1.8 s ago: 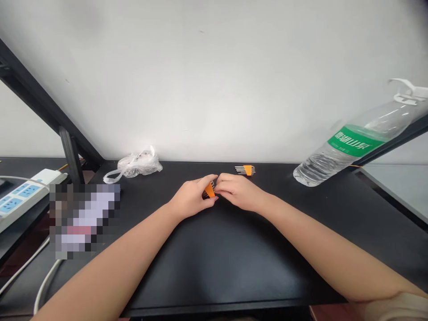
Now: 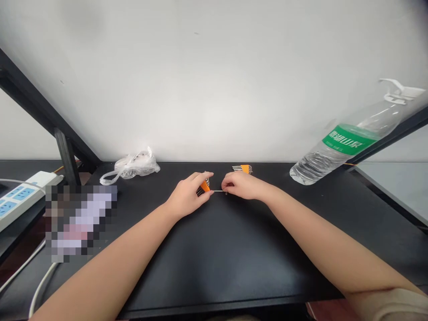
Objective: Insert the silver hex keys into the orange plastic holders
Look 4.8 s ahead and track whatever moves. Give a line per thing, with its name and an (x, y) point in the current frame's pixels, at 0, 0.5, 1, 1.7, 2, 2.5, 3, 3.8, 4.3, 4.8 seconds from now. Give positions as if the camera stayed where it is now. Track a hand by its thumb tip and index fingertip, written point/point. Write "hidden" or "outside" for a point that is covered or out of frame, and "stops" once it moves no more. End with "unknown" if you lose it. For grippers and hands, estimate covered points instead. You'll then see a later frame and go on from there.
thin silver hex key: hidden (219, 199) (219, 199) (219, 199) (219, 199) (219, 199) (219, 199) (210, 189) (211, 190) (210, 194)
left hand: (211, 192)/(213, 177) (211, 193)/(211, 174) (210, 193)/(211, 174) (211, 198)/(215, 179) (211, 194)/(211, 175) (211, 193)/(210, 173) (210, 194)/(209, 172) (205, 192)/(206, 170) (208, 194)/(207, 172) (210, 197)/(211, 175)
right hand: (228, 190)/(226, 194) (235, 197)/(234, 198) (226, 189)/(224, 193) (220, 194)/(216, 200) (217, 188)/(214, 190) (218, 189)/(213, 192) (220, 194)/(221, 194) (225, 194)/(221, 196) (225, 192)/(218, 196) (216, 194)/(210, 197)

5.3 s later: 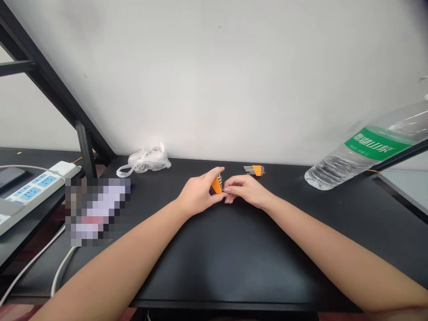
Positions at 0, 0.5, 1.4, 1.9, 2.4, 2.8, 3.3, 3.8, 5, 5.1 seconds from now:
orange plastic hex key holder: (217, 185) (217, 185) (207, 183) (203, 177) (200, 171) stops
orange plastic hex key holder: (257, 169) (257, 169) (258, 170) (237, 182) (224, 188) (228, 187) (230, 185) (228, 183) (224, 187) (225, 188)
left hand: (224, 195)/(224, 170) (225, 195)/(225, 172) (210, 184)/(215, 170) (214, 182)/(216, 171) (227, 199)/(223, 186) (235, 200)/(223, 186) (237, 199)/(228, 179) (236, 194)/(228, 184) (231, 196)/(221, 192) (231, 197)/(220, 194)
right hand: (225, 190)/(224, 192) (226, 189)/(224, 194) (259, 163)/(260, 164) (243, 175)/(237, 170) (234, 195)/(225, 184) (238, 191)/(227, 181) (241, 194)/(231, 176) (238, 189)/(230, 175) (232, 186)/(233, 192) (230, 187)/(232, 193)

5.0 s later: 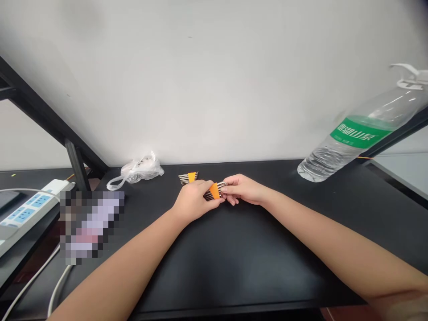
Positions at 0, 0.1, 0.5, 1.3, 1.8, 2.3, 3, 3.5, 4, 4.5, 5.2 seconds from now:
orange plastic hex key holder: (215, 191) (216, 192) (209, 190) (208, 190) (208, 189) (211, 189) (208, 190) (204, 189) (205, 189) (206, 188) (209, 188)
bunch of thin silver hex keys: hidden hidden hidden hidden hidden (218, 193) (219, 189) (224, 192) (227, 188) stops
left hand: (222, 199)/(212, 197) (222, 201)/(211, 198) (216, 199)/(204, 198) (215, 198)/(203, 196) (216, 198)/(205, 195) (219, 200)/(209, 195) (216, 197)/(203, 198) (212, 196)/(199, 197) (214, 197)/(200, 197) (214, 196)/(201, 196) (215, 196)/(207, 191)
right hand: (221, 190)/(224, 195) (220, 191)/(223, 197) (226, 181)/(233, 189) (231, 180)/(234, 181) (236, 188)/(231, 186) (217, 199)/(219, 204) (223, 186)/(229, 193) (231, 190)/(241, 197) (233, 194)/(225, 188) (238, 185)/(231, 182) (241, 182)/(240, 182)

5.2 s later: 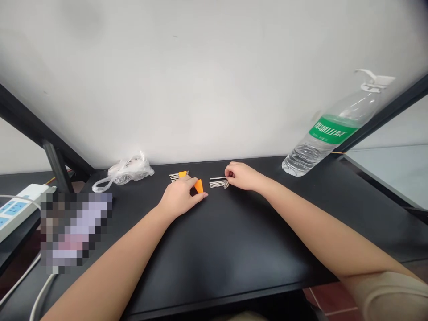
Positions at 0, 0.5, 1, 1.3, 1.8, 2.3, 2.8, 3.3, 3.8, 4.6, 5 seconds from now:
large silver hex key: (219, 178) (209, 175) (208, 175) (208, 177) (202, 178) (201, 178) (201, 177) (199, 176) hidden hidden hidden
silver hex key: hidden hidden hidden hidden hidden (219, 182) (208, 179) (208, 179) (207, 184) hidden hidden
left hand: (205, 194)/(197, 190) (206, 192)/(198, 188) (206, 192)/(196, 191) (206, 192)/(195, 193) (208, 195)/(200, 192) (206, 195)/(201, 183) (206, 195)/(200, 183) (206, 194)/(200, 184) (210, 199)/(203, 195) (205, 195)/(202, 179) (205, 194)/(204, 177)
right hand: (230, 180)/(229, 179) (221, 174)/(216, 177) (222, 174)/(215, 178) (221, 176)/(214, 181) (224, 178)/(218, 176) (230, 184)/(229, 183) (220, 178)/(216, 181) (221, 177)/(215, 180) (212, 188)/(208, 189) (228, 183)/(227, 185) (227, 186)/(228, 187)

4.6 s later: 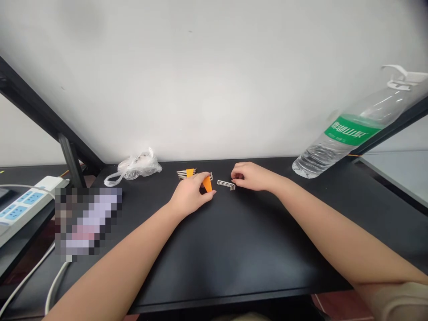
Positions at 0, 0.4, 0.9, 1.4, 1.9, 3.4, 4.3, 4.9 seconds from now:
left hand: (214, 192)/(211, 176) (214, 191)/(213, 174) (214, 191)/(210, 175) (215, 191)/(211, 176) (216, 193)/(212, 177) (217, 195)/(214, 180) (216, 188)/(218, 181) (214, 186)/(215, 178)
right hand: (237, 182)/(236, 183) (236, 185)/(237, 185) (239, 187)/(241, 186) (230, 179)/(226, 183) (230, 180)/(224, 184) (228, 184)/(222, 188) (231, 184)/(230, 185) (233, 185)/(231, 185)

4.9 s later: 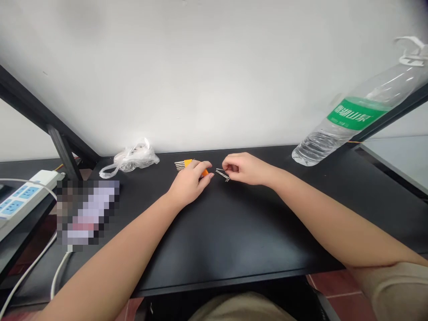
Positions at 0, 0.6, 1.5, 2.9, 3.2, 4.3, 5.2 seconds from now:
thin silver hex key: hidden hidden hidden hidden hidden (225, 174) (215, 177)
left hand: (211, 176)/(212, 168) (213, 183)/(211, 163) stops
right hand: (231, 174)/(228, 175) (226, 175)/(219, 178) (228, 172)/(227, 174) (223, 177)/(223, 183) (220, 179)/(218, 178) (234, 178)/(235, 178) (224, 177)/(222, 181)

